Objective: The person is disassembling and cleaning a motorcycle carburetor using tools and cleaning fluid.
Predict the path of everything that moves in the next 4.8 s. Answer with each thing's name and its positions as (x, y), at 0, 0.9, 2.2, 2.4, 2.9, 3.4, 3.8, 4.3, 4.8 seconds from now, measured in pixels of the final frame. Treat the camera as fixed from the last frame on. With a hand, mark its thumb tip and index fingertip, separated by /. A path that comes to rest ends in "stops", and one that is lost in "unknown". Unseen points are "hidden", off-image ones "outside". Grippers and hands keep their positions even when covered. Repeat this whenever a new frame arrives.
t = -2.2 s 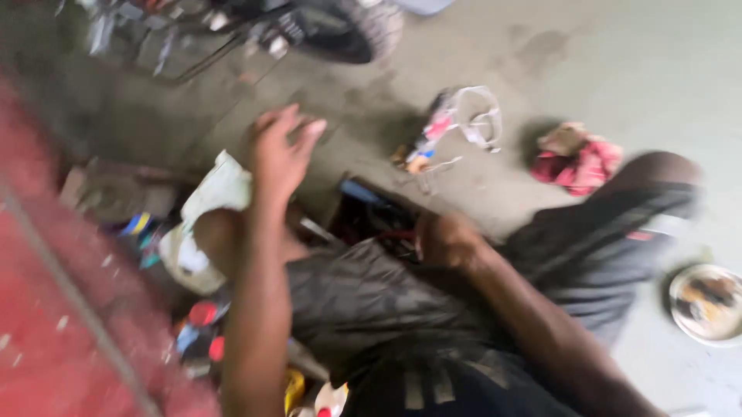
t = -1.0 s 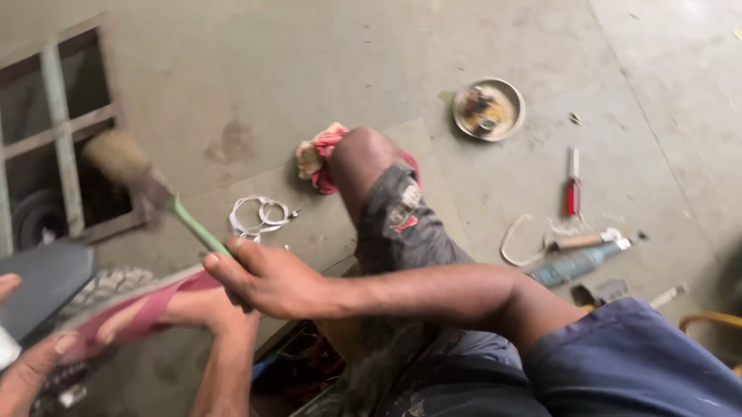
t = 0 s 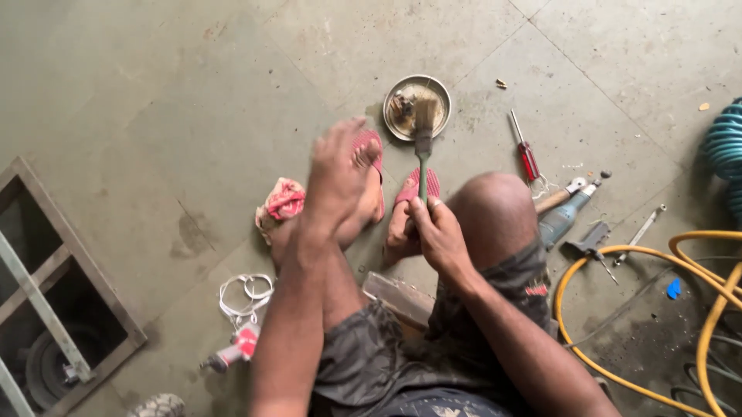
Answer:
green-handled cleaning brush: (423, 148) (365, 13) (417, 113) (438, 113) (450, 77) (477, 62) (429, 75) (404, 92) (455, 70)
metal carburetor body with wire: (401, 107) (401, 107) (401, 107) (401, 107) (413, 103) (352, 97) (363, 94) (367, 76) (370, 69)
metal carburetor float bowl: (422, 124) (422, 124) (422, 124) (422, 124) (422, 124) (470, 106) (483, 94) stops
left hand: (371, 158)/(364, 123) (374, 37)/(372, 32) (423, 119)/(421, 117) (418, 110)/(402, 80) (411, 111)/(411, 90) (364, 91)/(350, 95) (375, 93)/(360, 99) (376, 88)/(360, 79) (397, 108)/(386, 107)
right hand: (414, 202)/(408, 213) (476, 109)/(479, 104) (422, 148)/(428, 146) (437, 140)/(443, 139) (442, 106)/(451, 104) (473, 93)/(478, 97) (443, 99)/(443, 93) (418, 110)/(417, 105) (461, 98)/(467, 96)

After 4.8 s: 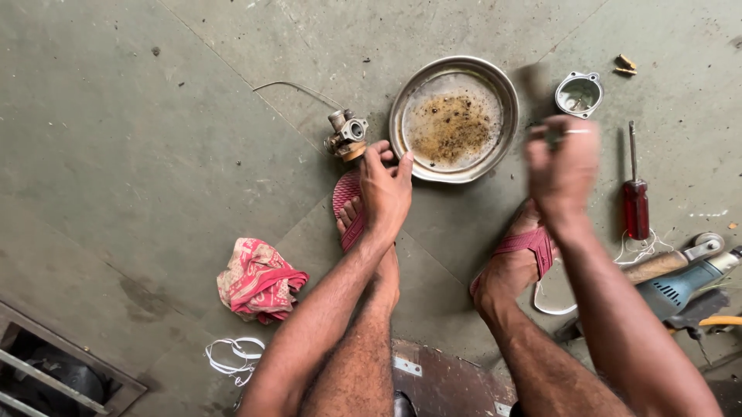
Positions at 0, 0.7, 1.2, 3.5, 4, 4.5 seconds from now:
green-handled cleaning brush: (543, 107) (608, 70) (606, 57) hidden hidden hidden
right hand: (537, 131)/(550, 132) (602, 104)/(608, 111) (604, 90)/(609, 93) unknown

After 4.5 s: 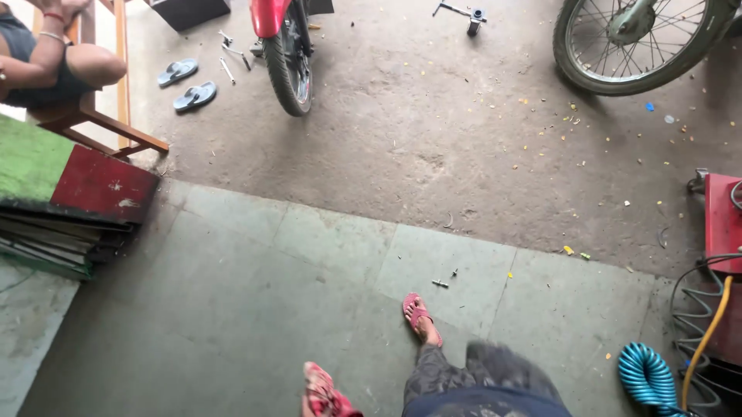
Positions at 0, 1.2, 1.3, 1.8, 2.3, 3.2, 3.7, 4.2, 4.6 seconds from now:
red and beige rag: hidden (301, 84) (310, 30) outside outside outside outside outside outside
right hand: (718, 209)/(725, 207) outside outside outside outside outside outside outside outside

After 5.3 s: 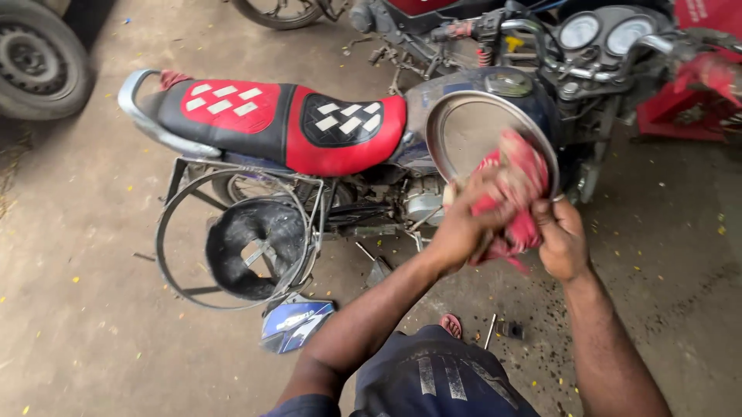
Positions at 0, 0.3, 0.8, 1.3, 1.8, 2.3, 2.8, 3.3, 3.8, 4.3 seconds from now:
round steel pan: (492, 151) (557, 147) (606, 179) (573, 189) (606, 224) (494, 234) (431, 204) (430, 194) stops
red and beige rag: (508, 197) (568, 206) (451, 147) (533, 235) (466, 278) (407, 324) (398, 303) (391, 288) stops
left hand: (508, 209)/(513, 173) (557, 238)/(583, 198) (444, 180)/(463, 152) (539, 280)/(560, 235) (483, 284)/(473, 263) (418, 304)/(406, 301) (369, 306)/(367, 298) (403, 198)/(399, 190) (406, 190)/(399, 182) (429, 183)/(424, 183)
right hand: (538, 200)/(519, 196) (549, 234)/(550, 213) (602, 239)/(593, 226) (585, 239)/(586, 221) (629, 260)/(629, 250) (509, 258)/(506, 246) (439, 219)/(440, 215) (430, 213)/(431, 209) stops

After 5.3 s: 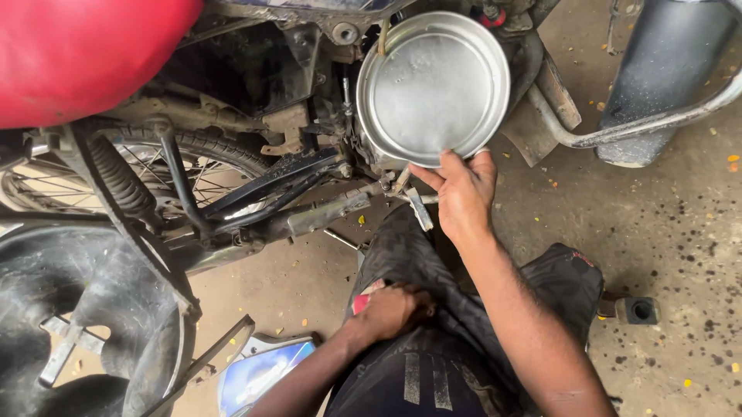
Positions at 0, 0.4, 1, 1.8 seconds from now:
red and beige rag: (369, 301) (389, 302) (385, 293) (415, 184)
left hand: (429, 316)/(432, 305) (433, 293)/(432, 281) (424, 296)/(419, 267) (435, 245)/(436, 203)

